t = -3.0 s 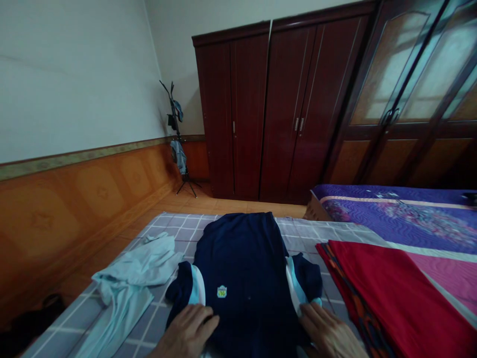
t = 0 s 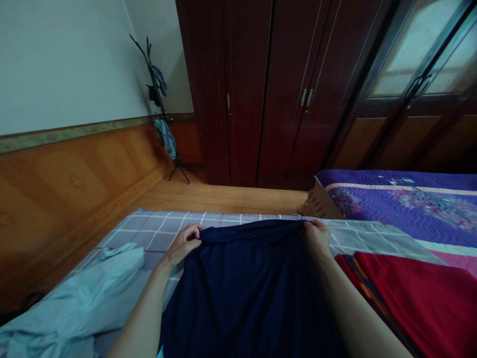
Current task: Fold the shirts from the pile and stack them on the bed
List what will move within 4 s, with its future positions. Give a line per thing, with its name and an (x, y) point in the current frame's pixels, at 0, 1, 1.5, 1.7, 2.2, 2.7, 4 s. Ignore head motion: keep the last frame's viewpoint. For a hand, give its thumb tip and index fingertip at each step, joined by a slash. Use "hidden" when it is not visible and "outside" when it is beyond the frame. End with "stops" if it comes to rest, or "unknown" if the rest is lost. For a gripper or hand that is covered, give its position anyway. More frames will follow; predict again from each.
left hand: (196, 243)/(197, 241) (205, 245)/(209, 239) (191, 226)/(188, 226) (188, 220)/(183, 221) (201, 212)/(199, 212) (200, 213)/(197, 213) (198, 213)/(195, 216)
right hand: (303, 217)/(302, 220) (302, 224)/(301, 219) (302, 223)/(300, 218) (301, 222)/(299, 218) (301, 223)/(300, 217) (297, 227)/(300, 227) (302, 224)/(303, 226)

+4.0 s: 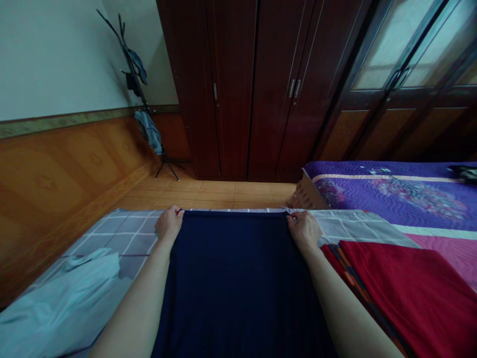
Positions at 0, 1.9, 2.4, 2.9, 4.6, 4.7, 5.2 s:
navy polo shirt with light blue trim: (238, 306) outside outside outside outside outside outside
left hand: (182, 211)/(180, 214) outside unknown
right hand: (290, 215)/(291, 217) (297, 263)/(299, 252) outside outside unknown

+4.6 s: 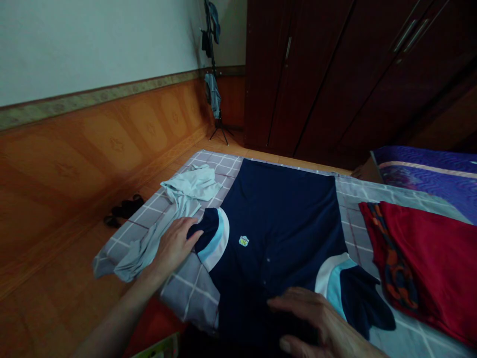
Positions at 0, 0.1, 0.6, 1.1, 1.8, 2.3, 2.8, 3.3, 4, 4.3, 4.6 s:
navy polo shirt with light blue trim: (276, 239) (277, 237) (281, 231) (285, 226) (285, 228) (283, 230) (287, 222) (285, 226) stops
left hand: (202, 232)/(201, 224) (200, 232)/(197, 226) (198, 238)/(196, 235) (203, 215)/(202, 211) (217, 200)/(211, 202) (202, 231)/(198, 232) (227, 227)/(226, 223) (213, 271)/(224, 241) (206, 265)/(216, 245) (204, 266)/(218, 254) (214, 264)/(227, 256)
right hand: (291, 346)/(273, 305) (268, 304)/(257, 276) (221, 256)/(221, 228) (226, 262)/(222, 232) (227, 259)/(223, 229) (226, 261)/(221, 240) (239, 221)/(233, 219) (244, 222)/(244, 206) (243, 223)/(243, 205) (247, 224)/(242, 207) (247, 224)/(241, 210)

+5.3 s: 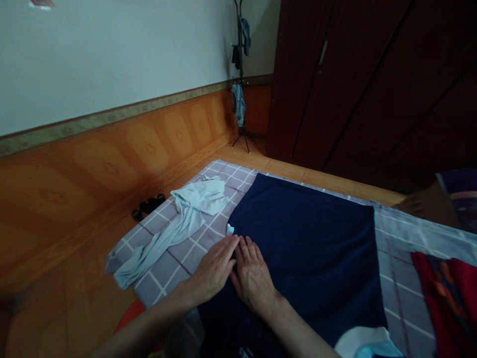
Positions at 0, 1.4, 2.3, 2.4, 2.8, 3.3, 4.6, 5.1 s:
navy polo shirt with light blue trim: (289, 271) (309, 294) (271, 261) (270, 260) (269, 259) (271, 259) stops
left hand: (230, 260)/(239, 240) (260, 294)/(272, 261) outside outside outside outside (329, 302)/(353, 306) (322, 298)/(355, 302)
right hand: (234, 269)/(234, 242) (335, 292)/(326, 254) outside outside outside outside outside outside

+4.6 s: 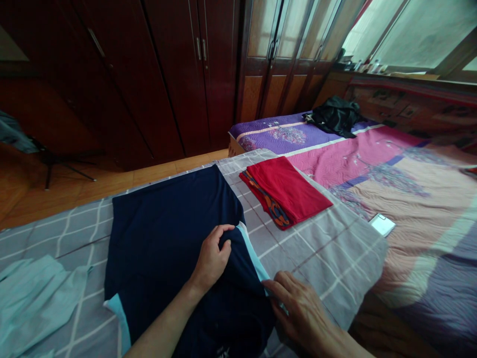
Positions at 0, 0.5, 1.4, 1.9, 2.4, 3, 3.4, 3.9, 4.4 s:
left hand: (228, 240)/(235, 227) (226, 241)/(236, 223) (229, 243)/(238, 224) (222, 240)/(231, 223) (229, 245)/(240, 227) (227, 243)/(237, 226) (224, 240)/(234, 227) (235, 247)/(240, 229) (227, 248)/(229, 228)
right hand: (277, 298)/(264, 294) (275, 309)/(262, 307) (272, 295)/(276, 304) (256, 250)/(257, 252) (253, 228)/(255, 233) (248, 211)/(252, 213) (256, 237)/(258, 237) (252, 290)/(238, 262) (256, 285)/(244, 263)

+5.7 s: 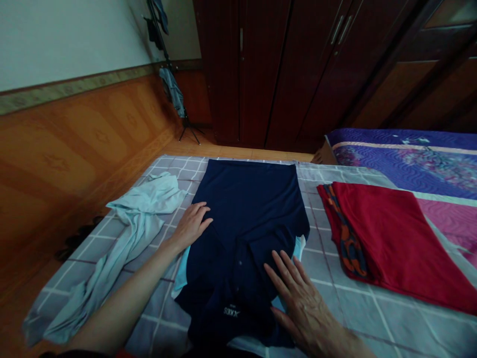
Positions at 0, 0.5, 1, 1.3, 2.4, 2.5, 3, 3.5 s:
left hand: (211, 219)/(210, 212) (219, 222)/(221, 209) (255, 252)/(253, 253) (253, 257)/(261, 249) (216, 300)/(227, 277) (221, 305)/(233, 281) outside/(237, 357) (162, 313)/(202, 288)
right hand: (275, 304)/(266, 269) (279, 270)/(277, 243) (284, 258)/(286, 234) (283, 262)/(287, 233) outside/(234, 341) outside/(229, 347) outside (321, 342)/(282, 320)

